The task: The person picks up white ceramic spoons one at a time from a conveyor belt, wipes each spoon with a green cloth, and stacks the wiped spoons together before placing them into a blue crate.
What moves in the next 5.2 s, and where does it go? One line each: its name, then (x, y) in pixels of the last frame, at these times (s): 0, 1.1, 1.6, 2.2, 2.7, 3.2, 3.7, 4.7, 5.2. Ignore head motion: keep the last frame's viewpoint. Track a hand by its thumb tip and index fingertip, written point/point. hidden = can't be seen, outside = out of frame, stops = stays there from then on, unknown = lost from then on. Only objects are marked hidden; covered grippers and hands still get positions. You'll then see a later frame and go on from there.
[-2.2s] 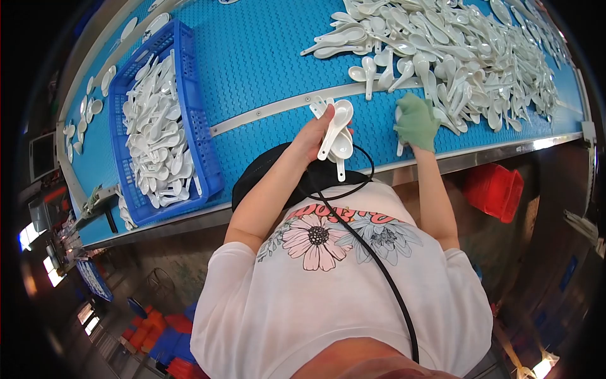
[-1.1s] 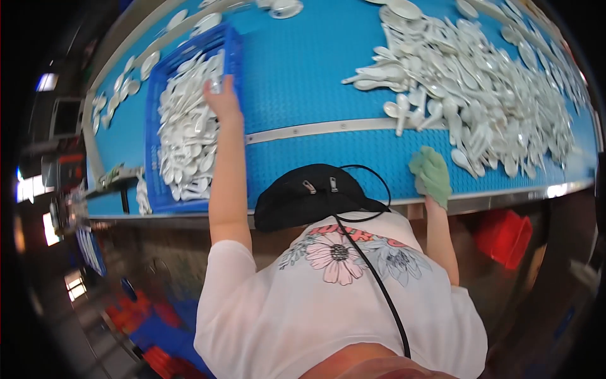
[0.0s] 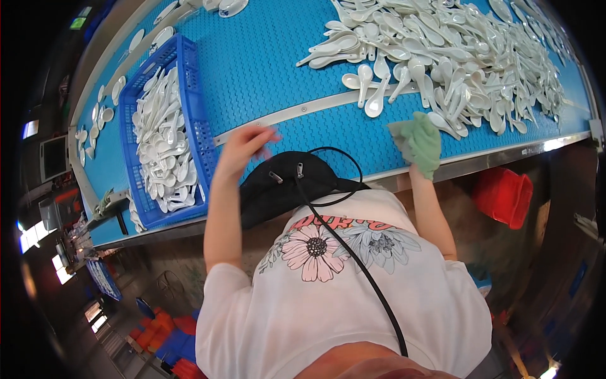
green cloth: (418, 142) (374, 133) (380, 82) (367, 94) (382, 82) (377, 105) (338, 55) (377, 110) (395, 105)
bunch of white ceramic spoons: (376, 99) (326, 111) (316, 143) (322, 136) (321, 134) (320, 131) (317, 127) stops
white ceramic spoon: hidden hidden hidden hidden hidden hidden (304, 65) (330, 116) (332, 91)
left hand: (269, 132)/(274, 134) (334, 119)/(337, 104) (315, 119)/(326, 120) (297, 109)/(331, 116) (310, 117)/(325, 119) (308, 113)/(320, 114) (302, 111)/(316, 111) (311, 119)/(321, 118) (311, 115)/(319, 114)
right hand: (417, 131)/(413, 119) (343, 126)/(342, 111) (366, 78)/(363, 68) (353, 88)/(351, 87) (360, 82)/(359, 76) (359, 99)/(359, 93) (328, 57)/(322, 56) (363, 108)/(360, 90) (376, 98)/(382, 95)

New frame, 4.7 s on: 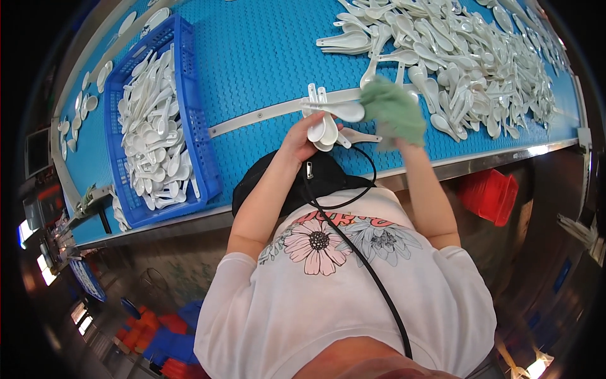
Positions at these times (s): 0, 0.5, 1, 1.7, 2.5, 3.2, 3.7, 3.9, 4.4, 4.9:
green cloth: (394, 111) (404, 106) (390, 95) (364, 132) (416, 126) (406, 75) (386, 107) (430, 98) (396, 123) (428, 150)
bunch of white ceramic spoons: (322, 123) (320, 119) (326, 122) (321, 118) (151, 112) hidden hidden hidden hidden hidden
white ceramic spoon: (358, 137) (358, 137) (358, 137) (358, 137) (358, 137) (358, 137) (363, 142) (350, 139) (305, 128) hidden
white ceramic spoon: (341, 111) (346, 86) (346, 86) (346, 86) (346, 86) (347, 88) (335, 100) (330, 106) (316, 121) hidden
white ceramic spoon: hidden hidden hidden hidden (391, 64) (374, 58) (344, 102) (347, 107) (347, 107) (344, 98)
white ceramic spoon: hidden hidden hidden hidden hidden hidden hidden hidden (405, 101) (384, 106)
left hand: (321, 113)/(329, 112) (320, 109)/(327, 108) (317, 108)/(327, 108) (319, 108)/(330, 108) (131, 127)/(147, 119) (341, 99)/(340, 92) (346, 148)/(353, 136) (328, 144)/(336, 134) (305, 102)/(312, 112) (344, 110)/(328, 100)
right hand: (380, 107)/(377, 89) (386, 97)/(391, 95) (369, 95)/(366, 86) (354, 130)/(346, 115) (407, 120)/(405, 109) (396, 74)/(394, 67) (370, 100)/(373, 91) (416, 88)/(419, 83) (380, 116)/(379, 110) (412, 140)/(414, 127)

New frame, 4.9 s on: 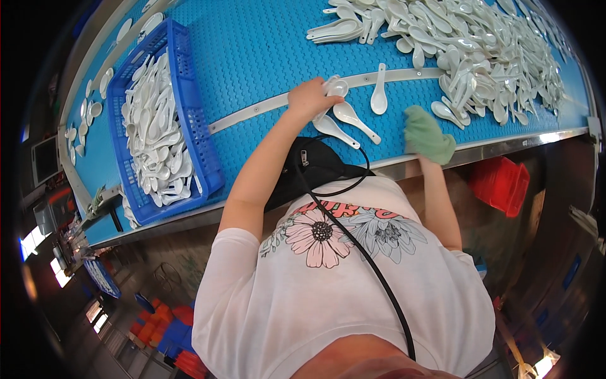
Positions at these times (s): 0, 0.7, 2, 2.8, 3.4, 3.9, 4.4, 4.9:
white ceramic spoon: (333, 130) (333, 130) (333, 130) (254, 104) hidden hidden hidden hidden
white ceramic spoon: (353, 119) (373, 121) hidden hidden hidden hidden hidden hidden
pair of white ceramic spoons: hidden (333, 31) (333, 31) (333, 31) (333, 31) (339, 50) (309, 86) (308, 88)
left hand: (338, 100)/(323, 91) (359, 120)/(362, 111) (149, 83)/(133, 111) (281, 105)/(270, 102) (235, 50)/(220, 42) (340, 70)/(325, 64) (302, 92)/(307, 97) (310, 102)/(309, 97)
right hand: (410, 126)/(412, 111) (405, 120)/(410, 120) (407, 127)/(408, 110) (408, 112)/(408, 105) (407, 120)/(408, 113) (407, 121)/(412, 120) stops

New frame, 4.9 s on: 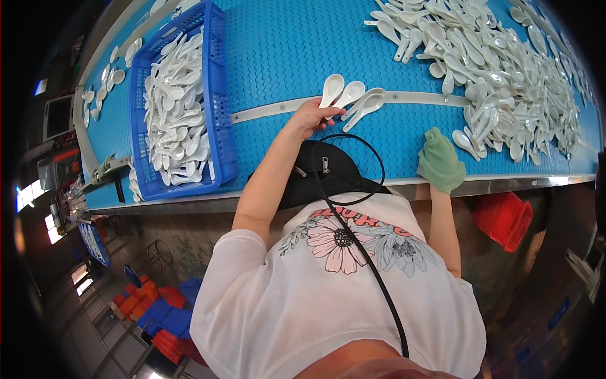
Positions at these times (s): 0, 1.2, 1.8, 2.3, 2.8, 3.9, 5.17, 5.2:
green cloth: (440, 161) (440, 160) (441, 162) (437, 156) (441, 161) (442, 162) (455, 112) (453, 111)
white ceramic spoon: (365, 110) (365, 110) (365, 110) (296, 78) hidden hidden hidden hidden
white ceramic spoon: hidden hidden hidden hidden hidden outside (362, 45) (357, 48)
left hand: (338, 109)/(338, 104) (350, 108)/(346, 110) (260, 69)/(263, 69) (285, 94)/(288, 95) (142, 192)/(146, 188) (399, 2)/outside (339, 16)/(349, 21) (336, 20)/(346, 25)
right hand: (426, 149)/(432, 136) (425, 148)/(431, 133) (429, 147)/(434, 134) (425, 148)/(433, 131) (430, 138)/(433, 129) (424, 153)/(430, 144) (444, 94)/(446, 89) (439, 92)/(441, 87)

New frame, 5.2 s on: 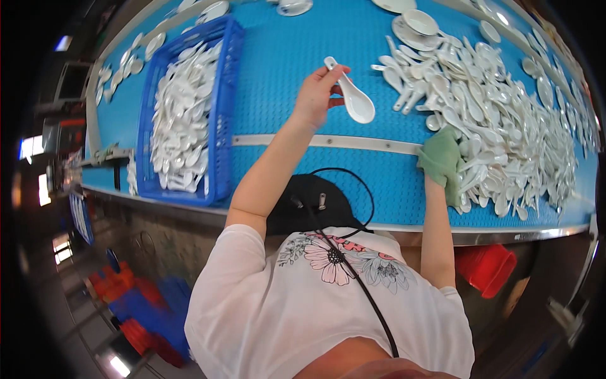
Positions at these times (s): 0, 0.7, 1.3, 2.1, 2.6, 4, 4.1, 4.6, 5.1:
green cloth: (441, 161) (374, 187) (364, 193) (358, 202) (370, 193) (307, 182) (309, 182) (362, 204) (376, 202)
white ceramic spoon: (353, 96) (297, 171) (272, 188) (272, 185) (210, 176) (215, 132) (252, 135) (339, 166) (376, 166)
white ceramic spoon: hidden (351, 152) (317, 197) (322, 192) (210, 143) hidden hidden hidden hidden
left hand: (337, 66)/(347, 70) (312, 136)/(320, 140) (301, 216)/(310, 218) (304, 215)/(314, 216) (197, 157)/(196, 152) (216, 158)/(218, 142) (249, 168)/(251, 149) (325, 197)/(331, 177) (353, 205)/(355, 191)
right hand: (430, 141)/(433, 136) (356, 175)/(361, 155) (337, 177)/(349, 147) (346, 174)/(342, 166) (356, 178)/(355, 166) (296, 174)/(298, 154) (293, 176)/(296, 158) (345, 187)/(343, 172) (350, 187)/(360, 179)

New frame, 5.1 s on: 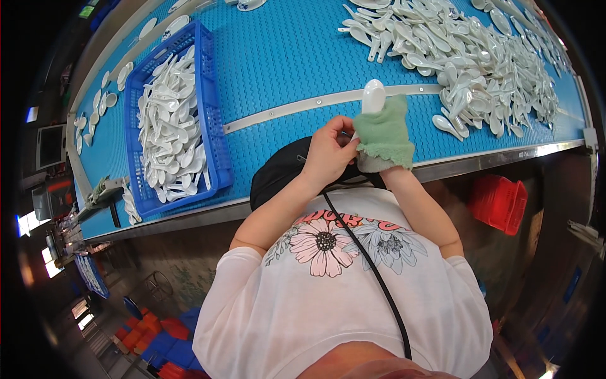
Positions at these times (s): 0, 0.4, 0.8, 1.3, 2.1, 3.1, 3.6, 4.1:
green cloth: (383, 135) (413, 117) (418, 138) (376, 149) (444, 142) (398, 104) (433, 137) (418, 115)
white ceramic spoon: (373, 99) (354, 108) (372, 132) (325, 139) hidden hidden hidden hidden
white ceramic spoon: hidden hidden hidden hidden hidden (333, 76) (302, 78) hidden
white ceramic spoon: hidden hidden hidden hidden hidden (365, 90) (379, 99) (379, 99)
left hand: (363, 140)/(361, 128) (347, 141)/(346, 131) (337, 134)/(338, 133) (286, 138)/(288, 135) (380, 66)/(367, 45) (333, 84)/(344, 85) (297, 90)/(294, 85) (326, 62)/(323, 57)
right hand: (355, 125)/(362, 118) (404, 130)/(401, 112) (420, 130)/(416, 113) (364, 161)/(361, 149) (432, 148)/(434, 130) (380, 98)/(378, 91) (427, 149)/(424, 139) (399, 112)/(400, 102)

